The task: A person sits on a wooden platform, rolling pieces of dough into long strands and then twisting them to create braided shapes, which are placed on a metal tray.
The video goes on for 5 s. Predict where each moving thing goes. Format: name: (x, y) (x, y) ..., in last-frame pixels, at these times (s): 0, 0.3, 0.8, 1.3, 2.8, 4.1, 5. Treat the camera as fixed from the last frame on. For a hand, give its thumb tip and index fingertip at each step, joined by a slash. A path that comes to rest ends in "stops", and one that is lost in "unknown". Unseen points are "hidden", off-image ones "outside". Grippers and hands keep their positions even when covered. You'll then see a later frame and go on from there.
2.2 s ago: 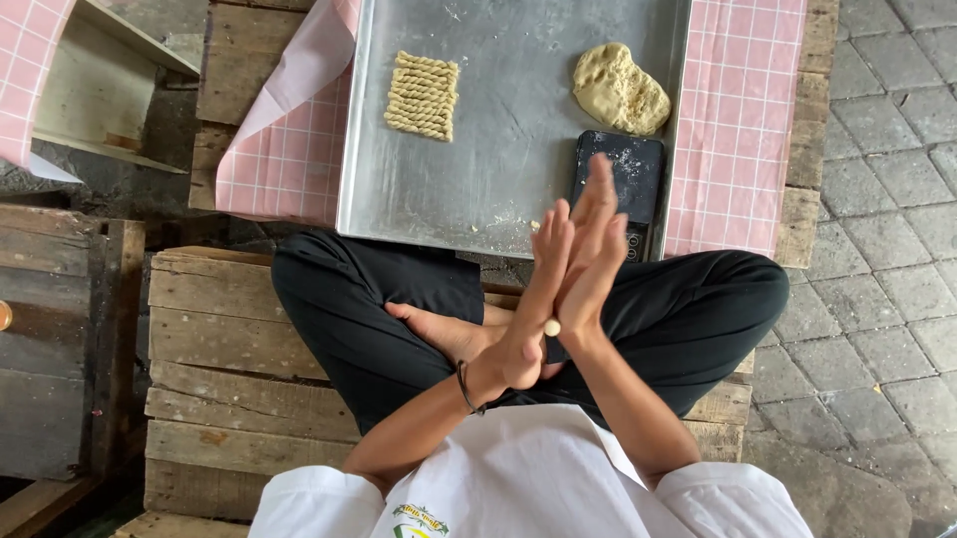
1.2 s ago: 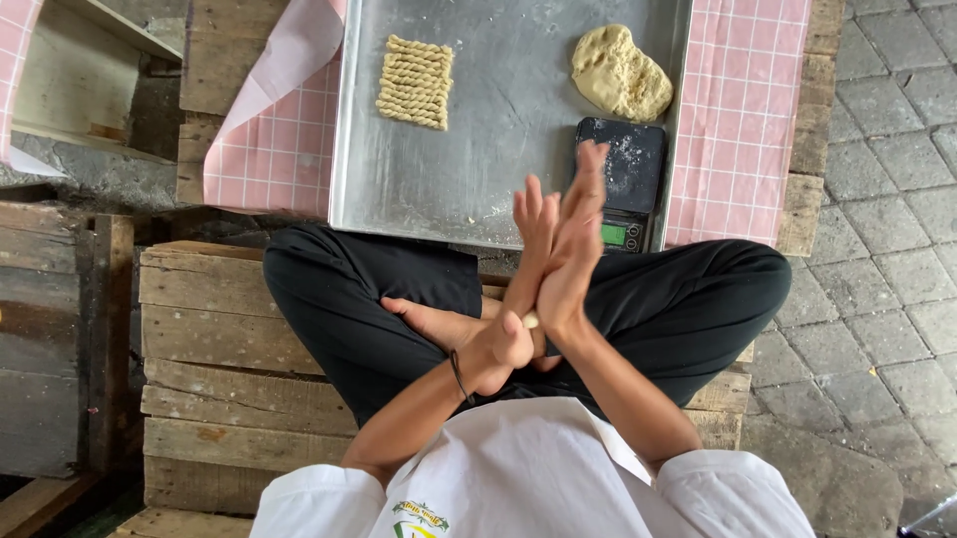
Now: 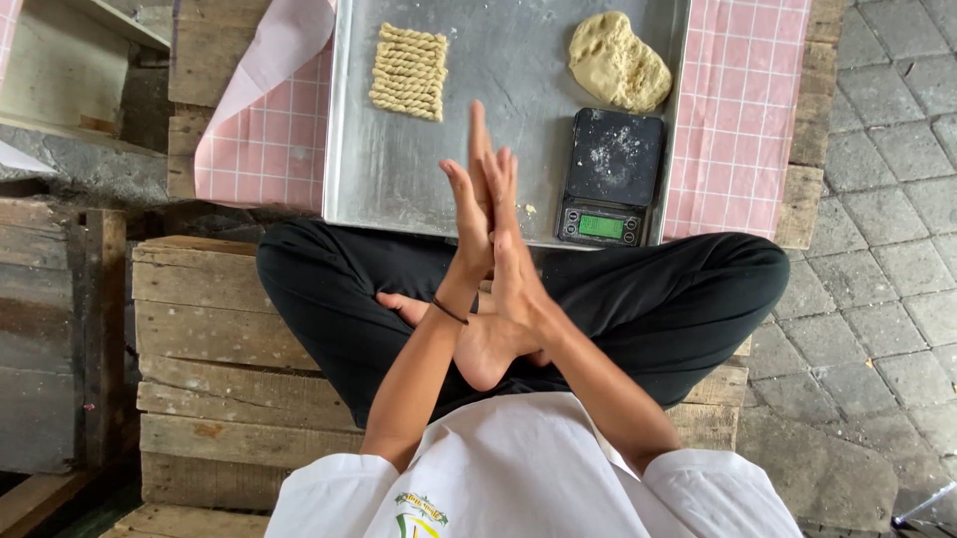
small piece of dough shaped into a strand: (490, 236) hidden hidden hidden (494, 218) (533, 206) (486, 163)
left hand: (458, 161)/(487, 104) (481, 212)/(503, 121) (506, 209)/(524, 122) (500, 202)/(499, 94) (510, 151)/(489, 68) (521, 242)/(525, 142) (439, 155)/(436, 138)
right hand: (518, 221)/(510, 156) (575, 179)/(541, 112) (599, 181)/(553, 100) (572, 202)/(538, 122) (538, 223)/(507, 149) (609, 134)/(566, 56) (505, 175)/(504, 165)

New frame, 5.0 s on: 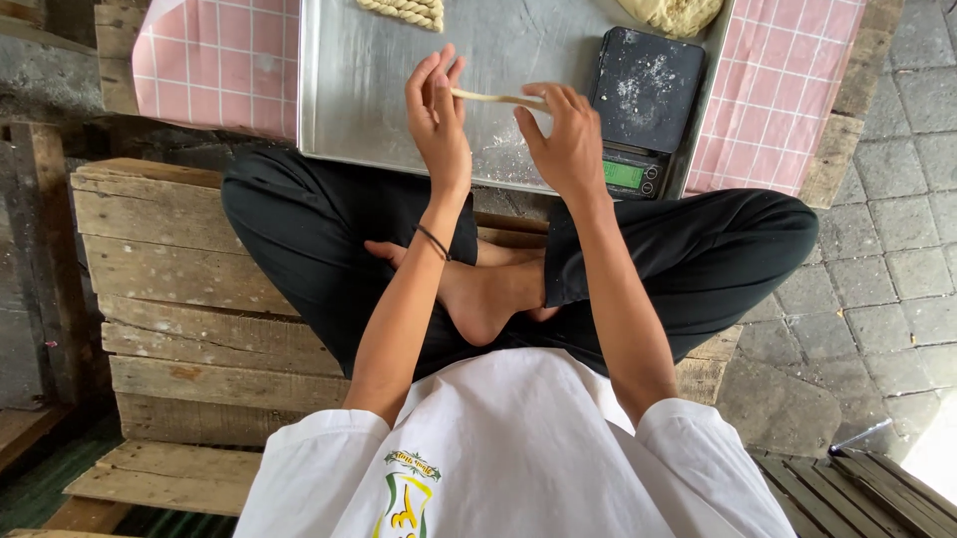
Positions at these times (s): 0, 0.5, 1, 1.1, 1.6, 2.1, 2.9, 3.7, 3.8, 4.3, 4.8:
small piece of dough shaped into a strand: (498, 99) (500, 78) (500, 91) (501, 89) (466, 109) (478, 108) (472, 107) (467, 102) stops
left hand: (443, 86)/(439, 62) (528, 127)/(488, 73) (459, 105)/(470, 79) (449, 95)/(459, 81) (483, 134)/(483, 94) (484, 142)/(476, 95) (501, 151)/(503, 102) (508, 164)/(520, 111) (509, 159)/(519, 103) (503, 147)/(509, 92) (506, 143)/(502, 88)
right hand: (519, 115)/(518, 101) (498, 115)/(520, 66) (542, 102)/(540, 78) (539, 99)/(536, 84) (489, 148)/(506, 105) (498, 148)/(522, 94) (497, 143)/(511, 96) (478, 145)/(504, 100) (478, 134)/(505, 89) (476, 123)/(510, 80) (479, 128)/(517, 84)

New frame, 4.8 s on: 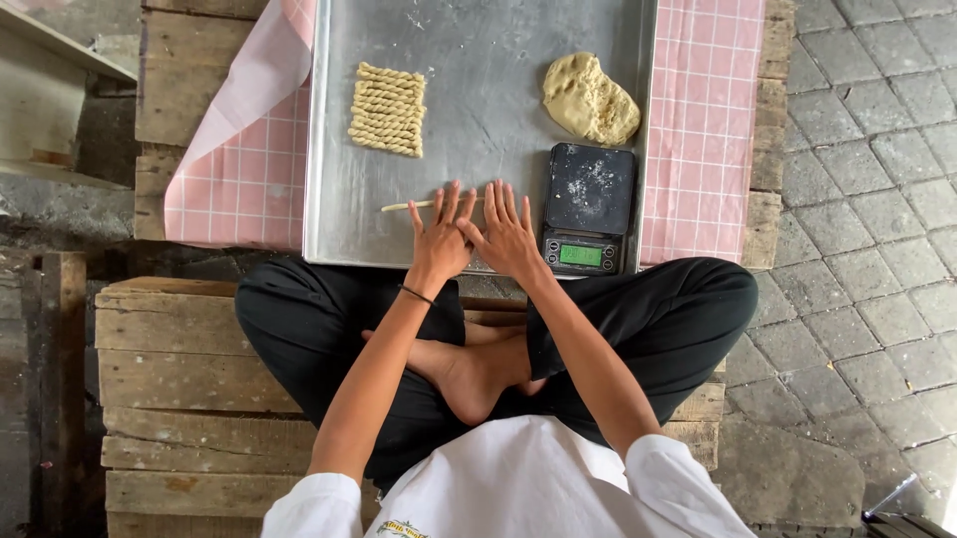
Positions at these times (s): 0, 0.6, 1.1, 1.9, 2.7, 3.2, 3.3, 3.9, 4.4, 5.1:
left hand: (482, 235)/(475, 193) (476, 230)/(470, 189) (478, 246)/(485, 200) (481, 234)/(475, 194) (462, 250)/(451, 206) (447, 234)/(430, 200) (446, 230)/(428, 196) (441, 221)/(418, 187) (431, 244)/(398, 214) (434, 230)/(420, 200)
right hand: (457, 226)/(486, 188) (464, 221)/(495, 184) (458, 226)/(482, 197) (457, 224)/(487, 190) (454, 240)/(483, 203) (450, 237)/(477, 197) (451, 234)/(478, 195) (456, 223)/(485, 183) (448, 245)/(476, 202) (470, 239)/(473, 212)

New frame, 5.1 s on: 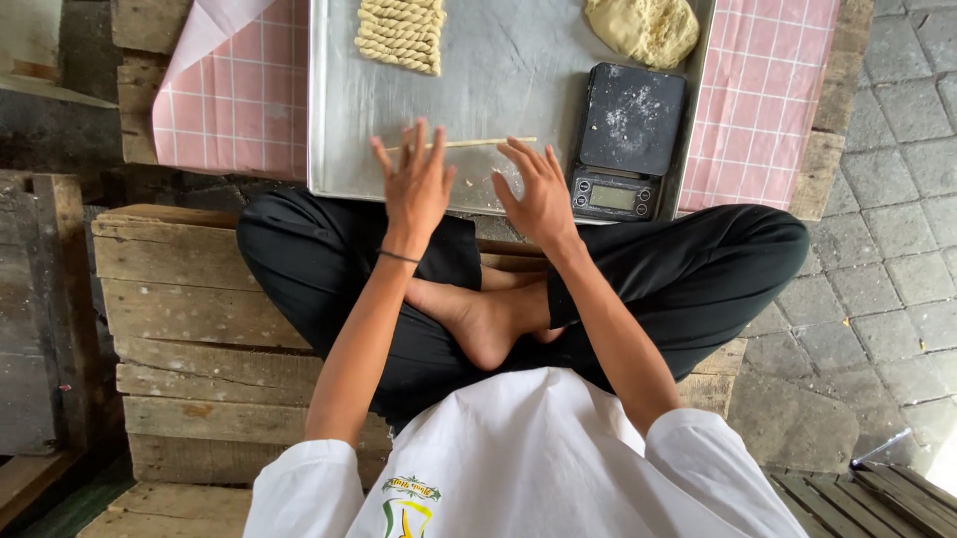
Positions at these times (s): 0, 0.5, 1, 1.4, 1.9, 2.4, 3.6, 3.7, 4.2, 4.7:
small piece of dough shaped into a strand: (461, 143) (488, 141) (576, 182) (592, 194) (590, 193) (599, 191) (609, 184) (610, 184) (608, 182) (600, 192)
left hand: (451, 165)/(436, 129) (478, 139)/(485, 124) (569, 197)/(599, 172) (598, 196)/(621, 157) (586, 182)/(612, 159) (613, 201)/(625, 180) (617, 193)/(634, 177) (611, 189)/(633, 179) (622, 196)/(630, 177) (623, 185)/(624, 166)
right hand: (491, 177)/(496, 145) (528, 194)/(525, 169) (560, 187)/(550, 174) (573, 187)/(566, 158) (575, 187)/(588, 153) (566, 200)/(604, 174) (608, 193)/(615, 185) (612, 196)/(618, 186) (594, 194)/(612, 192) (592, 199)/(609, 198)

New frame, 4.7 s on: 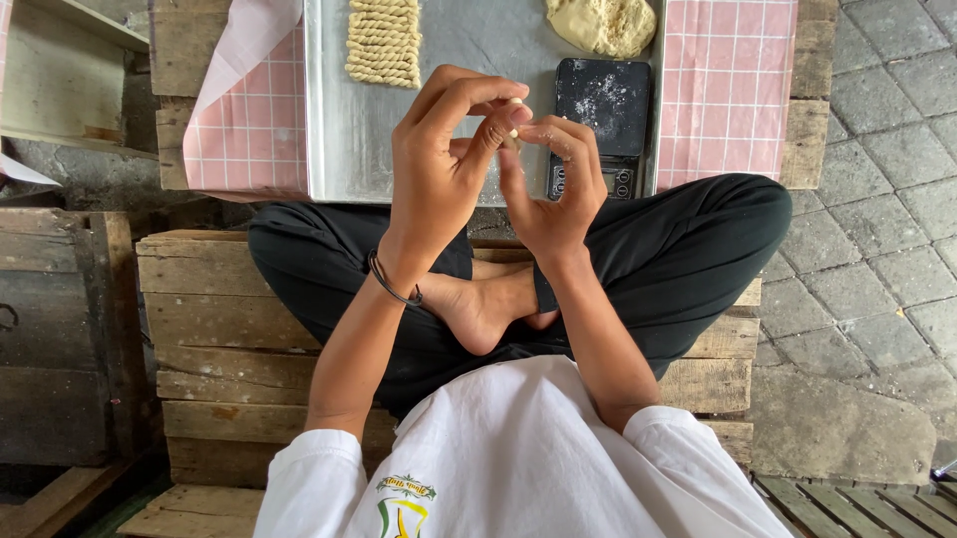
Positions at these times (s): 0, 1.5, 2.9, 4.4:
small piece of dough shaped into a strand: (513, 127) (492, 119) (481, 121) (469, 106)
left hand: (521, 111)/(522, 96) (481, 91)/(482, 84) (443, 82)/(455, 77) (421, 76)/(436, 72)
right hand: (515, 140)/(527, 136) (496, 140)/(507, 131) (490, 151)/(504, 136) (511, 149)/(494, 140)

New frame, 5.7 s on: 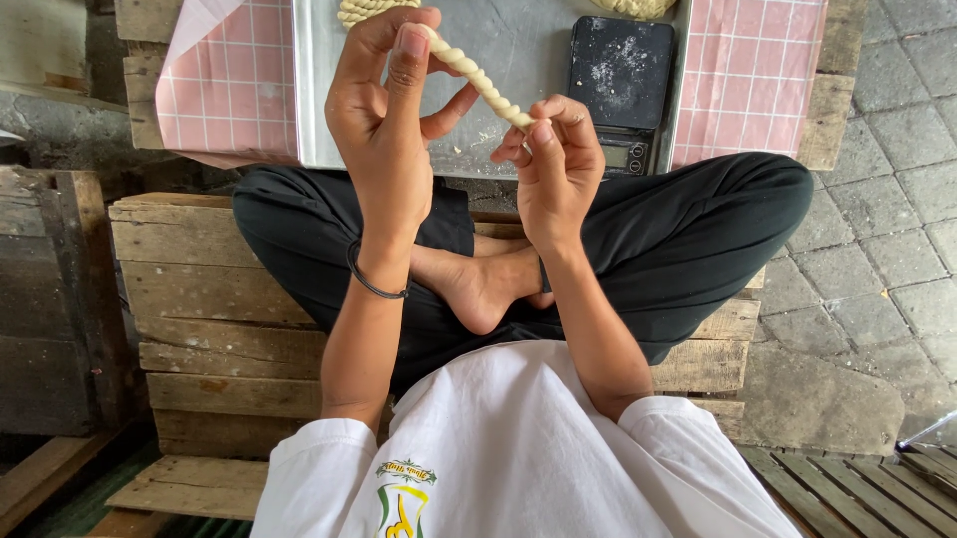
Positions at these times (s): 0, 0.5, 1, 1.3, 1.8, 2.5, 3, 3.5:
small piece of dough shaped into a strand: (477, 78) (476, 93) (475, 100) (476, 104) (468, 105) (454, 107) stops
left hand: (415, 35)/(433, 32) (407, 45)/(433, 41) (407, 55)/(435, 45) (416, 66)/(437, 52) (400, 62)/(427, 53) (379, 67)/(407, 54) (369, 67)/(399, 51) (371, 62)/(399, 50)
right hand: (539, 126)/(536, 116) (535, 150)/(529, 152) (543, 145)/(538, 148) (539, 142)/(526, 138) (532, 141)/(524, 138) (516, 159)/(507, 139) (519, 150)/(512, 137) (521, 141)/(517, 122)

